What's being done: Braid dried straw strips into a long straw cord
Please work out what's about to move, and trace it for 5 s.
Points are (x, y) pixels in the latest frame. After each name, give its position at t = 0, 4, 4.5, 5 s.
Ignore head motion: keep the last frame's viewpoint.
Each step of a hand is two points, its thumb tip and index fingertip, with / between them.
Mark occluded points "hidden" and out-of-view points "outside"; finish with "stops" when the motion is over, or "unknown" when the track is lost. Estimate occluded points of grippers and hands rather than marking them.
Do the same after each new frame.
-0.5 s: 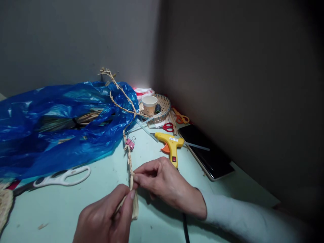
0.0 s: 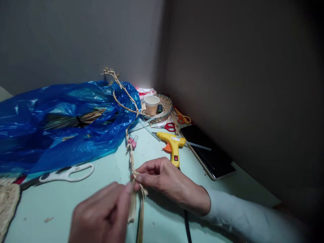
flat dried straw strip: (175, 122) (178, 114) (174, 143) (162, 162)
short braided straw piece: hidden (174, 112) (185, 106) (148, 137)
right hand: (133, 178)/(133, 188) (183, 117)/(179, 119) (198, 132)/(197, 133) (176, 157)/(177, 158)

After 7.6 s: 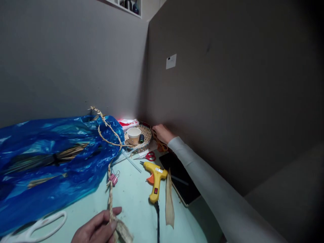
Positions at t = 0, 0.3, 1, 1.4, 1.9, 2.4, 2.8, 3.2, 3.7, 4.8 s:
braided straw cord: hidden hidden (112, 195) (110, 197) (109, 202) (107, 197) (108, 202) (108, 196) (110, 198) (111, 199)
flat dried straw strip: (170, 199) (170, 199) (170, 219) (148, 223) (80, 179) (19, 173) (22, 188) outside stops
right hand: (149, 133)/(149, 128) (171, 157)/(163, 158) (164, 209)/(160, 196) (138, 210)/(141, 216) (104, 174)/(106, 181) (55, 164)/(63, 166) (88, 174)/(87, 175) (79, 172)/(80, 165) (76, 164)/(76, 156) (76, 163)/(78, 155)

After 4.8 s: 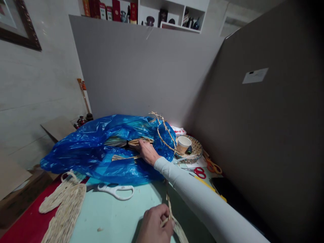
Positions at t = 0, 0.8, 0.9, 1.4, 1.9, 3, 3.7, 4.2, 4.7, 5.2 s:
wide dried straw husk: hidden hidden hidden (135, 146) (134, 147) (160, 157) (160, 146) (138, 145) (137, 144) (161, 142)
left hand: (169, 223)/(169, 224) (152, 185)/(153, 184) (142, 164)/(142, 164) (134, 140)/(133, 133) (132, 144)/(131, 136) (131, 146)/(131, 140) (126, 149)/(126, 143) (125, 129)/(123, 124) (126, 133)/(125, 128) (150, 149)/(151, 152)
right hand: (137, 152)/(138, 146) (136, 156)/(135, 149) (138, 151)/(137, 145) (135, 154)/(135, 149) (139, 155)/(140, 149) (191, 150)/(193, 155) (186, 154)/(188, 158) (155, 147)/(153, 150) (154, 141)/(151, 142) (175, 138)/(175, 137)

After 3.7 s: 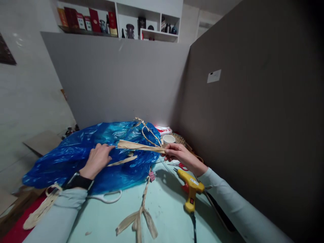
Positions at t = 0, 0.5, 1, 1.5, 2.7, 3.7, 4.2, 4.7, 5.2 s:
wide dried straw husk: (141, 146) (122, 149) (122, 148) (142, 143) (151, 165) (152, 167) (154, 169) (154, 170) (154, 172)
left hand: (113, 155)/(113, 148) (110, 135)/(107, 131) (110, 139)/(109, 135) (132, 151)/(134, 154) (150, 167)/(147, 161) (148, 165)/(144, 164) (155, 163)/(149, 163) (155, 169)/(151, 170) (154, 172)/(153, 171)
right hand: (163, 151)/(167, 154) (140, 149)/(137, 152) (138, 143)/(135, 144) (153, 138)/(155, 137) (158, 161)/(159, 162) (161, 164)/(162, 165) (162, 161)/(164, 162) (153, 169)/(151, 169) (152, 171)/(153, 172)

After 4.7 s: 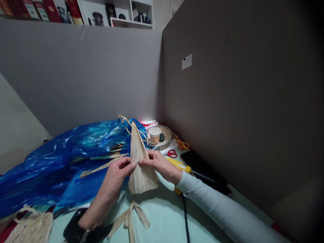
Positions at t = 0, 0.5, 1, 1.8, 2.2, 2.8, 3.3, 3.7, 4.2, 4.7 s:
wide dried straw husk: (140, 164) (140, 166) (140, 167) (146, 144) (163, 135) (138, 164) (137, 168) (139, 173) (154, 141) (140, 162)
bunch of narrow straw strips: hidden hidden hidden (125, 157) (82, 156) (123, 156) (127, 157) (130, 158) (94, 160) (125, 159)
left hand: (140, 163)/(137, 165) (140, 166)/(139, 166) (141, 168)/(138, 170) (128, 155)/(128, 160) (91, 150)/(92, 153) (140, 160)/(133, 164) (139, 164)/(135, 166) (136, 167)/(136, 164) (105, 153)/(106, 152) (135, 158)/(135, 163)
right hand: (137, 163)/(137, 164) (137, 165)/(140, 166) (136, 167)/(137, 168) (146, 148)/(149, 153) (160, 136)/(158, 142) (137, 162)/(140, 161) (136, 165)/(139, 162) (132, 173)/(136, 168) (159, 146)/(158, 148) (136, 163)/(139, 161)

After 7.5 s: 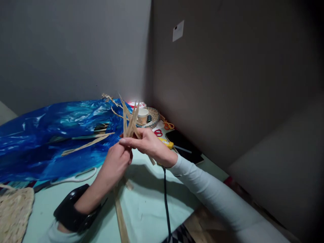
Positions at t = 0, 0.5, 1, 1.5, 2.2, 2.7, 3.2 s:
braided straw cord: (117, 192) (117, 192) (117, 192) (117, 192) (120, 162) (121, 156) (122, 155)
wide dried straw husk: (138, 134) (161, 110) (168, 120) (104, 161) (120, 153) (122, 161) (121, 162)
bunch of narrow straw strips: (129, 132) (159, 122) (181, 135) (184, 143) stops
left hand: (134, 146)/(131, 153) (159, 153)/(155, 146) (113, 169)/(112, 166) (114, 163)/(115, 167) (120, 175)/(116, 182) (124, 171)/(123, 171) (128, 170)/(130, 165)
right hand: (120, 138)/(132, 141) (156, 121)/(162, 130) (170, 127)/(172, 123) (114, 171)/(114, 181) (127, 157)/(129, 168) (125, 171)/(131, 177) (129, 169)/(130, 179)

